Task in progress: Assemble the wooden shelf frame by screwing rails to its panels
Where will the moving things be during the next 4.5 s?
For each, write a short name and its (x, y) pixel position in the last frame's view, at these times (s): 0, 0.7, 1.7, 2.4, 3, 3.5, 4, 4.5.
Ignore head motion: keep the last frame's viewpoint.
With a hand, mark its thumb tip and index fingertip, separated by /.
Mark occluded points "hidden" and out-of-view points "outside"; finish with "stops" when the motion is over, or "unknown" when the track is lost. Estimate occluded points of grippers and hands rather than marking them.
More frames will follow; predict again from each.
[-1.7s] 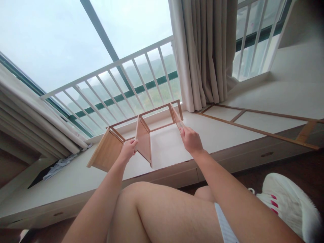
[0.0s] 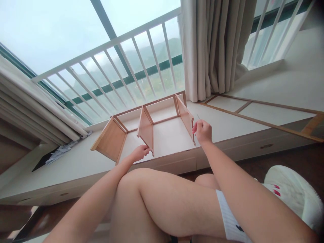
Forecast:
small metal hex key: (198, 118) (198, 121) hidden hidden (193, 127) (190, 130) (190, 125) (191, 118)
left hand: (151, 150)/(148, 153) (136, 156)/(136, 161) (121, 191)/(125, 176) (124, 191)/(126, 175) (125, 191)/(127, 175) (127, 189)/(130, 175) (126, 185)/(134, 173) (142, 169)/(145, 171)

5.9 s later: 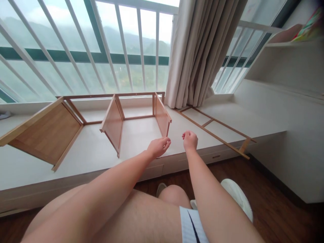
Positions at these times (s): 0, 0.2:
right hand: (187, 132)/(182, 136) (186, 138)/(184, 143)

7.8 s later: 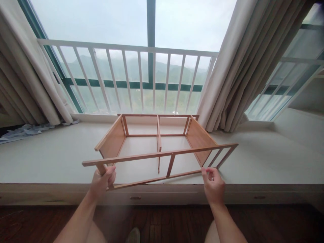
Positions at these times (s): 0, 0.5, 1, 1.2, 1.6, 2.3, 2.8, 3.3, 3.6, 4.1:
wooden ladder-shaped side frame: (171, 165) (160, 164) (161, 164) (162, 161) stops
small metal hex key: hidden hidden hidden hidden (220, 165) (212, 162) (213, 161) (213, 163) (212, 163) hidden
left hand: (115, 166)/(106, 180) (108, 160)/(106, 166) unknown
right hand: (203, 170)/(205, 172) (216, 162)/(227, 161) (214, 159)/(228, 159) (214, 159)/(228, 159) (214, 160)/(218, 158) (212, 159)/(207, 159) (215, 159)/(211, 159) unknown

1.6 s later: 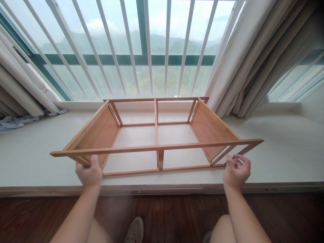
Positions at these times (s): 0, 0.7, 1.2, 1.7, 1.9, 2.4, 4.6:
small metal hex key: (236, 163) (225, 158) (226, 157) (226, 159) (226, 160) hidden (225, 201)
left hand: (96, 154)/(91, 154) (97, 154)/(94, 157) (99, 155)/(83, 152) (91, 164)/(87, 160) (89, 163)/(91, 161) (94, 161)/(89, 157) outside
right hand: (229, 156)/(234, 154) (226, 155)/(218, 154) (230, 156)/(223, 154) unknown

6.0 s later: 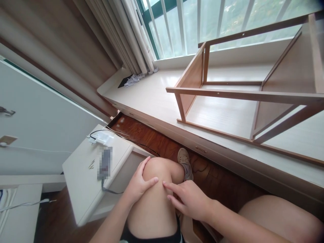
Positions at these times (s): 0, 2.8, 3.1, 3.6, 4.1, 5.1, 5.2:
small metal screw: hidden (79, 159) (145, 121) (164, 95) stops
left hand: (157, 178)/(149, 157) (74, 166)/(79, 159) (143, 123)/(148, 121) (164, 98)/(166, 96) (167, 98)/(168, 94) (171, 93)/(167, 94) (171, 92)/(167, 94)

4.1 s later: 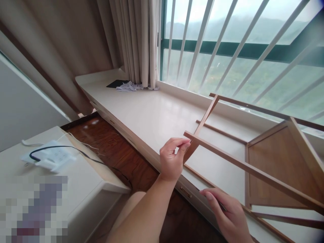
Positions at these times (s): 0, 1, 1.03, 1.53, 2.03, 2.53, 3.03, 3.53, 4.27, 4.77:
wooden ladder-shaped side frame: (273, 206) (273, 206) (273, 206) (289, 209) (320, 232) outside outside outside outside hidden
left hand: (188, 145)/(191, 141) (193, 140)/(185, 138) (193, 140)/(185, 137) (196, 138)/(198, 130) (211, 148)/(209, 137) (255, 177)/(244, 160) (282, 194)/(260, 169) (277, 193)/(256, 168) (278, 200)/(256, 172) outside
right hand: (207, 197)/(200, 193) (213, 209)/(207, 209) (214, 209)/(207, 209) (216, 210)/(210, 211) outside outside outside outside outside outside

